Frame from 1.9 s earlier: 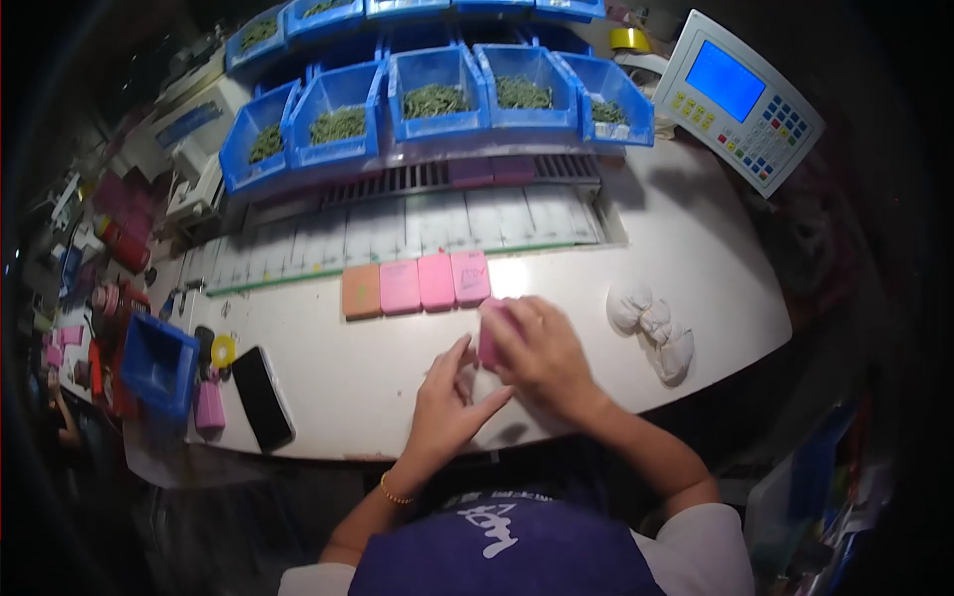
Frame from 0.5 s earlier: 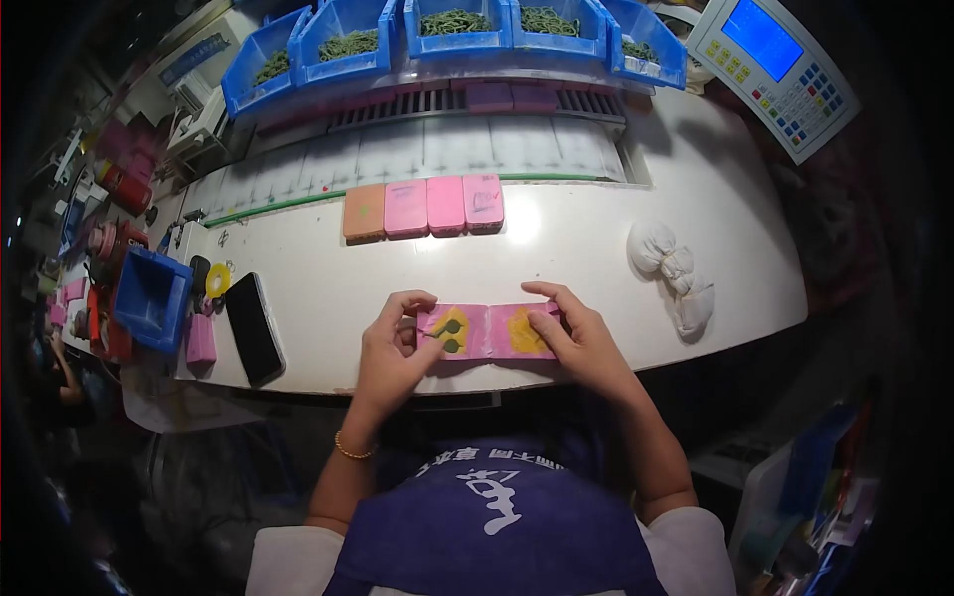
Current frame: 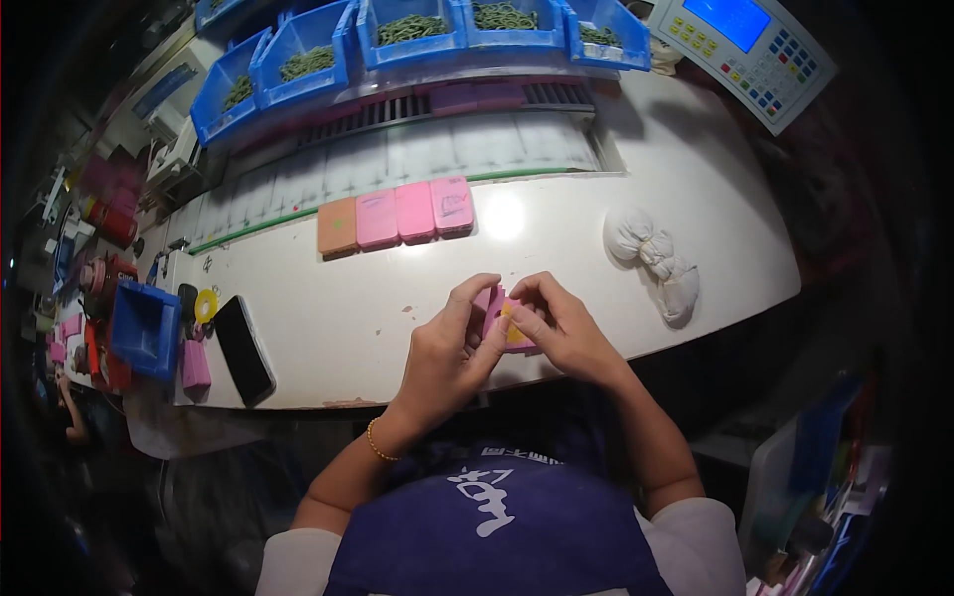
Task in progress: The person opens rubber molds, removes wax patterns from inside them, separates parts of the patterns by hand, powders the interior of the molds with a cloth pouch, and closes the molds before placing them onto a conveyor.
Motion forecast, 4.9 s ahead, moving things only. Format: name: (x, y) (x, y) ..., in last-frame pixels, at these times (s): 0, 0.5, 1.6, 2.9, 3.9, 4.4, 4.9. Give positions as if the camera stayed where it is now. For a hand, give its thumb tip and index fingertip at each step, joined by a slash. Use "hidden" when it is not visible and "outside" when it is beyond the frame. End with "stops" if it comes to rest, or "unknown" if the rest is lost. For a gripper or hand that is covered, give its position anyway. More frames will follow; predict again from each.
pink rubber mold with yellow interior: (504, 320) (514, 308) (473, 321) (463, 319) (466, 325) (405, 336) (428, 325)
green wax pattern with two discs: hidden hidden hidden (493, 304) (542, 268) (566, 250) (566, 250)
white knotted cloth pouch: (654, 261) (654, 261) (654, 261) (654, 261) (654, 261) (648, 244) (642, 227)
left hand: (502, 323)/(491, 275) (509, 322)/(503, 297) (432, 324)/(419, 301) (428, 307)/(416, 304) (446, 348)/(430, 296) (396, 346)/(417, 263) (359, 283)/(428, 282)
right hand: (512, 313)/(517, 301) (524, 320)/(524, 317) (499, 301)/(500, 310) (496, 299)/(498, 310) (539, 263)/(549, 244) (463, 327)/(451, 307) (646, 260)/(652, 230)

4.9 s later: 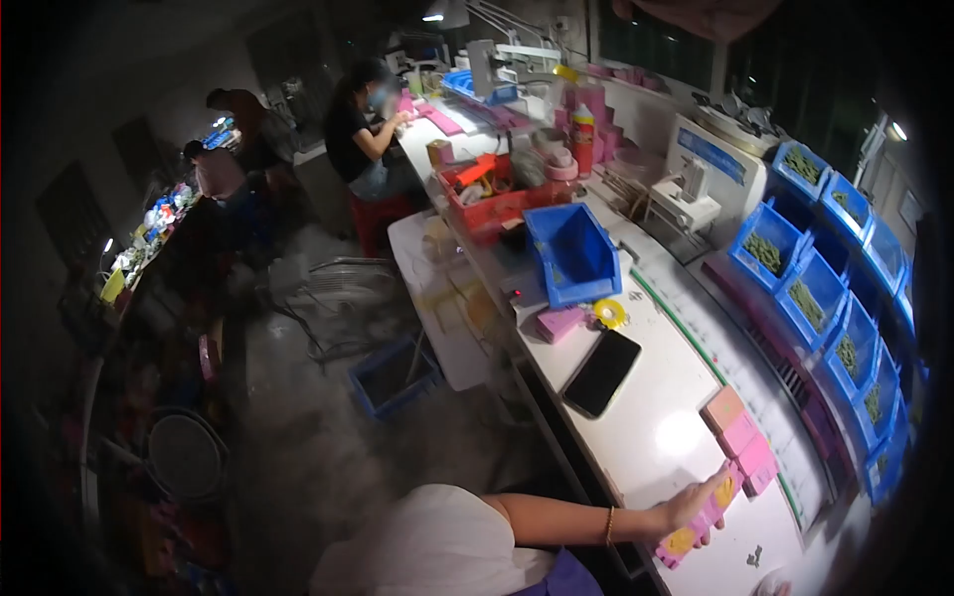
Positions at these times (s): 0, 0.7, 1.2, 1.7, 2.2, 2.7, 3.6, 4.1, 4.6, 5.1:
pink rubber mold with yellow interior: (701, 514) (744, 497) (704, 455) (693, 561) (693, 524) (683, 449) (803, 383) (741, 349) stops
green wax pattern with two discs: (754, 557) (754, 557) (754, 557) (754, 557) (754, 557) (754, 557) (752, 556) (747, 534) (740, 522) (722, 524)
white knotted cloth pouch: (775, 586) (737, 520) hidden hidden hidden hidden (764, 595) stops
left hand: (720, 459)/(722, 496) (720, 452)/(726, 485) (709, 422)/(719, 450) (700, 568)/(695, 572) (677, 536)/(701, 498) (683, 460)/(678, 430) (772, 385)/(759, 355) (721, 550)/(730, 532) (726, 536)/(711, 546) (711, 527)/(704, 541)
right hand: outside/(777, 591) (718, 555)/(745, 524) (755, 574)/(766, 553) (729, 562)/(723, 551) (718, 563)/(740, 541) (742, 581)/(757, 565) (753, 572)/(753, 574) (732, 550)/(737, 540) (729, 547)/(733, 535) (717, 535)/(715, 524)

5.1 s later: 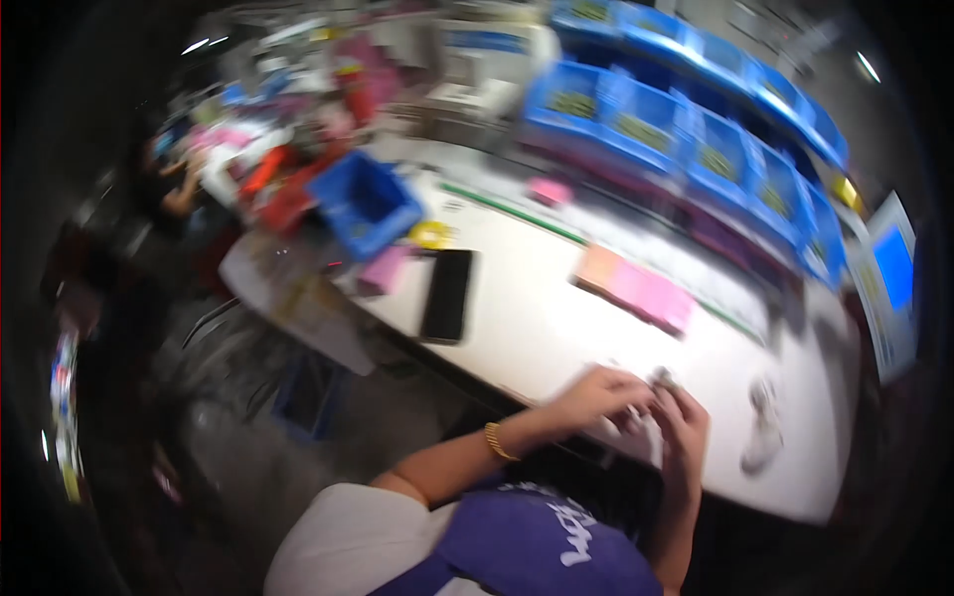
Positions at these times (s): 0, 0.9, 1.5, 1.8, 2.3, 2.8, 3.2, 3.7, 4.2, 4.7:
green wax pattern with two discs: (660, 381) (669, 377) (684, 383) (728, 376) (732, 365) (738, 327) hidden hidden hidden hidden
pink rubber mold with marker writing: (674, 310) (674, 310) (674, 310) (674, 310) (674, 310) (674, 310) (674, 310) (680, 312) (651, 390) (659, 406)
white-edged workbench drawer: hidden (589, 433) (589, 433) (547, 432) (506, 419) (481, 412) stops
left hand: (647, 393)/(650, 408) (644, 387)/(648, 400) (617, 439)/(624, 434) (550, 441)/(546, 439) (546, 436)/(544, 434) (610, 404)/(606, 405) (609, 397)/(607, 397) (613, 396)/(611, 395) (654, 409)/(656, 373) (658, 431)/(671, 393)
right hand: (661, 397)/(652, 386) (658, 392)/(650, 391) (670, 394)/(663, 397) (711, 389)/(721, 380) (722, 387)/(731, 374) (734, 340)/(731, 336) (782, 96)/(783, 109) (676, 337)/(699, 282) (653, 420)/(681, 371) (673, 410)/(677, 379)

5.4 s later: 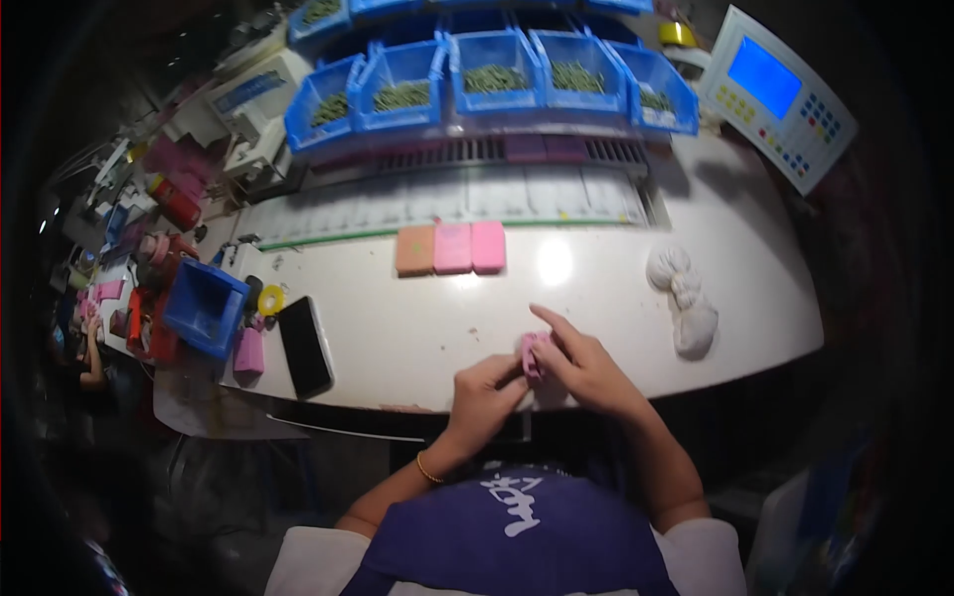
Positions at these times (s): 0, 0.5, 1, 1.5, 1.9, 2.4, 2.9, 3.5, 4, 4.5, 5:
pink rubber mold with marker writing: (534, 355) (531, 349) (530, 352) (547, 353) (569, 345) (564, 348) (569, 348) (558, 339) stops
green wax pattern with rings: hidden hidden hidden hidden hidden (568, 356) (595, 311) (570, 340) (575, 348) (556, 334) hidden
left hand: (529, 377)/(532, 358) (539, 367)/(536, 359) (532, 352)/(530, 359) (525, 349)/(516, 360) (575, 351)/(566, 350) (564, 346)/(553, 355) (582, 367)/(567, 347) (570, 357)/(579, 366) (562, 361)/(571, 365) (546, 352)/(552, 356) (456, 426)/(460, 421)
right hand: (540, 347)/(537, 314) (547, 340)/(538, 301) (548, 344)/(539, 305) (591, 347)/(590, 307) (584, 365)/(586, 345) (584, 359)/(585, 351) (611, 326)/(607, 321) (587, 336)/(574, 335) (584, 336)/(573, 337) (550, 352)/(549, 338) (405, 106)/(417, 94)

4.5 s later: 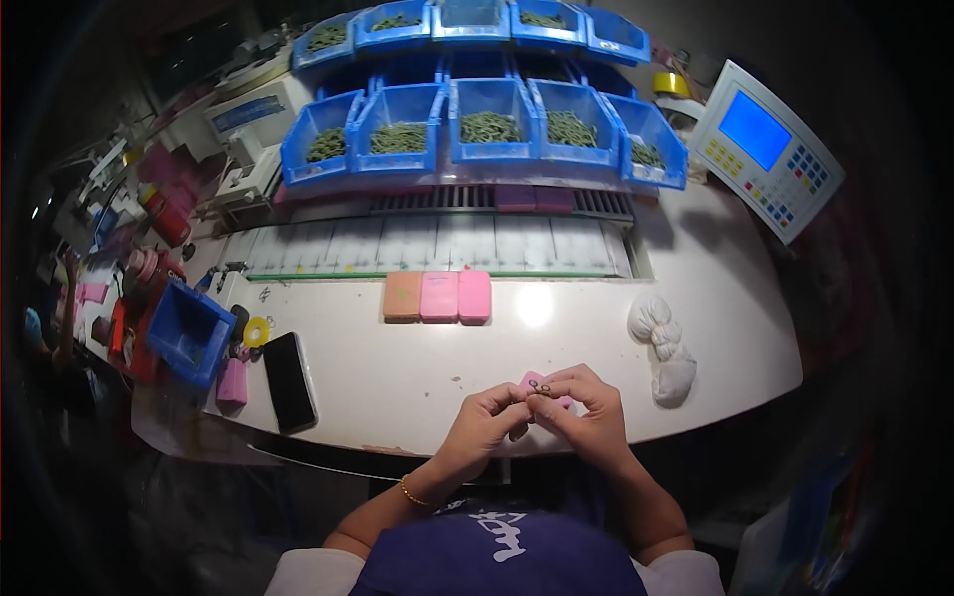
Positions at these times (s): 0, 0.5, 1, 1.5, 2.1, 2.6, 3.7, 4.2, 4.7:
white knotted cloth pouch: (665, 346) (665, 346) (665, 346) (665, 346) (648, 323) (579, 376) (652, 349) stops
pink rubber mold with marker writing: (543, 390) (543, 390) (542, 397) (567, 393) (531, 378) (543, 388) (589, 401) (461, 379) (402, 308)
left hand: (530, 405)/(534, 408) (439, 470)/(442, 465) (442, 468)/(445, 458) (552, 408)/(561, 367) (501, 337)/(532, 354) (520, 353)/(548, 360) (580, 396)/(575, 396) (461, 393)/(442, 353) (413, 316)/(389, 296)
right hand: (533, 405)/(533, 392) (404, 154)/(416, 142) (544, 422)/(556, 355) (560, 428)/(594, 364) (665, 344)/(662, 317) (590, 430)/(576, 405) (598, 412)/(587, 392) (809, 196)/(818, 197) (754, 259)/(790, 239)

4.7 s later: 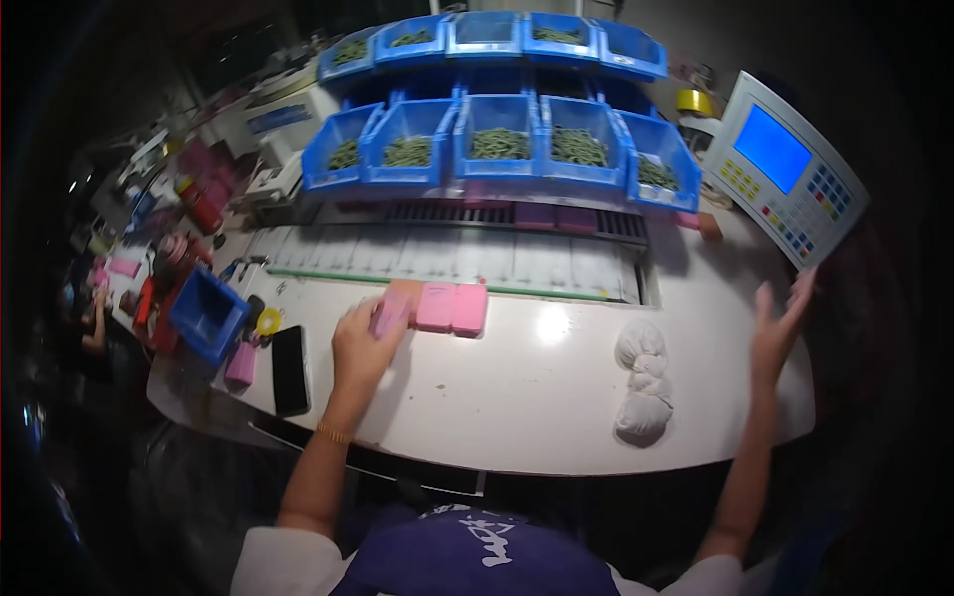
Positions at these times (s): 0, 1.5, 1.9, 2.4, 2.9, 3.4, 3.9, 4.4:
pink rubber mold with marker writing: (392, 313) (350, 245) (350, 245) (350, 245) (350, 245) (350, 245) (350, 245) hidden
pink rubber mold with green interior: (577, 221) (586, 303) (498, 428) (496, 434) (491, 433) (491, 426) (509, 436) (509, 437)
left hand: (404, 322)/(385, 301) (594, 320)/(582, 297) (495, 449)/(496, 412) (479, 450)/(493, 415) (490, 455)/(491, 413) (485, 453)/(491, 427) (499, 460)/(506, 426) (508, 440)/(504, 430)
right hand: (764, 292)/(806, 271) (628, 422)/(642, 404) (496, 448)/(508, 406) (491, 441)/(493, 406) (494, 433)/(501, 418) (488, 432)/(491, 414) (519, 439)/(506, 415) (522, 441)/(516, 401)

